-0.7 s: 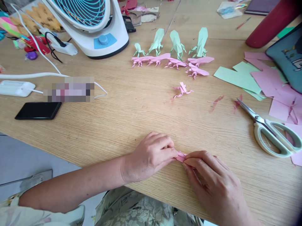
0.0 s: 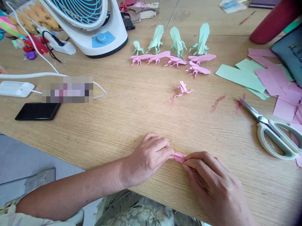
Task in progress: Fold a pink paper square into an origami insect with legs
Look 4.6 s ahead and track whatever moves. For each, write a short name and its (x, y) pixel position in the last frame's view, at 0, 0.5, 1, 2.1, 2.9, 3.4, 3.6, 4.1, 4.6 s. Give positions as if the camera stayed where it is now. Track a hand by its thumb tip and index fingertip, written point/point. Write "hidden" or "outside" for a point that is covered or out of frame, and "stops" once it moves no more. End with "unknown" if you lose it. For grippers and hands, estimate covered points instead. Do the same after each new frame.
left hand: (174, 155)/(172, 157) (174, 154)/(171, 157) (173, 153)/(171, 157) (182, 159)/(181, 161) (182, 157)/(178, 160) (179, 156)/(178, 161) (177, 156)/(177, 160) (178, 154)/(175, 157) (173, 152)/(171, 155)
right hand: (190, 165)/(184, 167) (188, 163)/(185, 167) (187, 162)/(188, 170) (189, 161)/(191, 167) (194, 160)/(193, 170) (192, 160)/(193, 171) (191, 159)/(193, 170) (191, 159)/(193, 170) (190, 160)/(190, 168)

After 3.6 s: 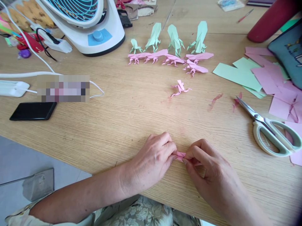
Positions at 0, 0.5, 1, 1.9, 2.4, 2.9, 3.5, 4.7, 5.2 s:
partly folded pink origami paper: (181, 156) (181, 156) (179, 156) (178, 156) (182, 158) (181, 158) (182, 156) (188, 158) (188, 158)
left hand: (174, 154)/(174, 159) (175, 153)/(172, 156) (170, 151)/(168, 154) (166, 148)/(172, 152) (169, 185)/(183, 159) (176, 199)/(182, 157) (180, 202)/(185, 159) (181, 203)/(189, 160) (178, 204)/(186, 160)
right hand: (188, 158)/(190, 168) (187, 158)/(190, 168) (187, 158)/(187, 166) (198, 176)/(178, 161) (196, 175)/(178, 160) (200, 183)/(182, 163) (201, 179)/(182, 164) (208, 189)/(190, 166) (211, 189)/(191, 168)

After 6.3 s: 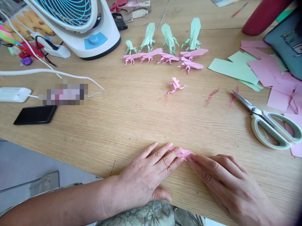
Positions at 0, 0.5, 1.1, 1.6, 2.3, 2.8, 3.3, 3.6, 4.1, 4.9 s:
partly folded pink origami paper: (185, 154) (185, 154) (185, 154) (187, 156) (182, 158) (175, 158) (177, 154) (193, 144) (195, 127) (191, 134)
left hand: (174, 202)/(185, 158) (175, 204)/(185, 158) (174, 199)/(186, 156) (172, 199)/(184, 156) (171, 188)/(183, 161) (176, 160)/(171, 153) (182, 159)/(183, 144) (199, 150)/(188, 142) (209, 136)/(189, 130) (207, 142)/(190, 136)
right hand: (209, 182)/(191, 165) (207, 181)/(188, 164) (208, 180)/(188, 164) (212, 185)/(191, 167) (189, 159)/(187, 152) (180, 161)/(182, 165) (179, 161)/(185, 164) (196, 158)/(194, 151) (192, 135)/(196, 136) (194, 136)/(196, 146)

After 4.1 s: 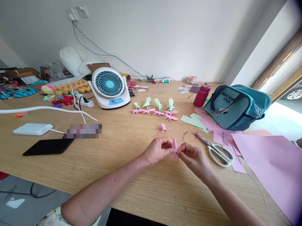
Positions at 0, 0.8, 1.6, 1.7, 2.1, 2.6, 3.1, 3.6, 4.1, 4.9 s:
partly folded pink origami paper: (175, 149) (175, 154) (173, 156) (172, 154) (172, 153) (170, 150) (172, 155) (174, 155) (173, 155) (172, 157)
left hand: (181, 151)/(173, 152) (181, 156)/(174, 156) (179, 153)/(171, 157) (178, 152)/(170, 155) (179, 152)/(171, 156) (174, 145)/(167, 150) (178, 154)/(171, 158) (178, 156)/(172, 157) (178, 155)/(169, 159) (177, 154)/(169, 156)
right hand: (174, 152)/(178, 156) (177, 156)/(179, 164) (172, 158)/(179, 171) (171, 158)/(178, 170) (169, 162)/(171, 171) (170, 161)/(177, 176) (172, 157)/(174, 162) (170, 159)/(176, 165) (171, 160)/(175, 167) (169, 159)/(176, 168)

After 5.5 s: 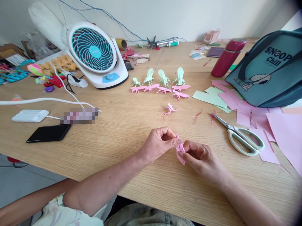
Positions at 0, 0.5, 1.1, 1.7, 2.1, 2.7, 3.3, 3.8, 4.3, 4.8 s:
partly folded pink origami paper: (180, 149) (180, 150) (183, 147) (185, 144) (187, 144) (189, 140) (181, 139) (184, 140) stops
left hand: (187, 141)/(176, 143) (187, 141)/(176, 144) (183, 134)/(180, 140) (189, 144)/(179, 147) (185, 139)/(183, 145) (188, 142)/(185, 141) (191, 143)/(182, 142) (188, 141)/(180, 139) (187, 142)/(176, 141) (185, 140)/(181, 137)
right hand: (177, 152)/(184, 161) (176, 152)/(184, 162) (180, 150)/(187, 159) (181, 152)/(184, 151) (183, 151)/(186, 152) (188, 146)/(190, 150) (188, 147)/(185, 144) (186, 142)/(186, 144) (187, 142)/(187, 146) (184, 144)/(186, 146)

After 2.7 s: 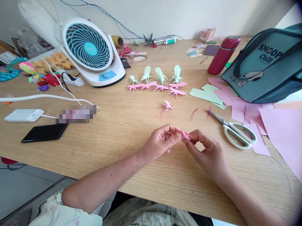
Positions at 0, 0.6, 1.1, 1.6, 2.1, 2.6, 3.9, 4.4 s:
partly folded pink origami paper: (185, 136) (178, 135) (180, 136) (183, 136) (182, 136) (181, 138) (186, 142) (187, 140)
left hand: (184, 137)/(182, 137) (187, 138)/(179, 138) (184, 137)/(177, 135) (184, 137)/(173, 137) (181, 135)/(178, 133) (179, 137)/(179, 136) (174, 137)/(175, 141) (177, 137)/(178, 140)
right hand: (185, 142)/(186, 145) (184, 142)/(181, 140) (182, 137)/(182, 139) (183, 137)/(183, 141) (181, 139)/(183, 141) (181, 140)/(182, 143) (181, 141)/(180, 142) (183, 140)/(180, 140)

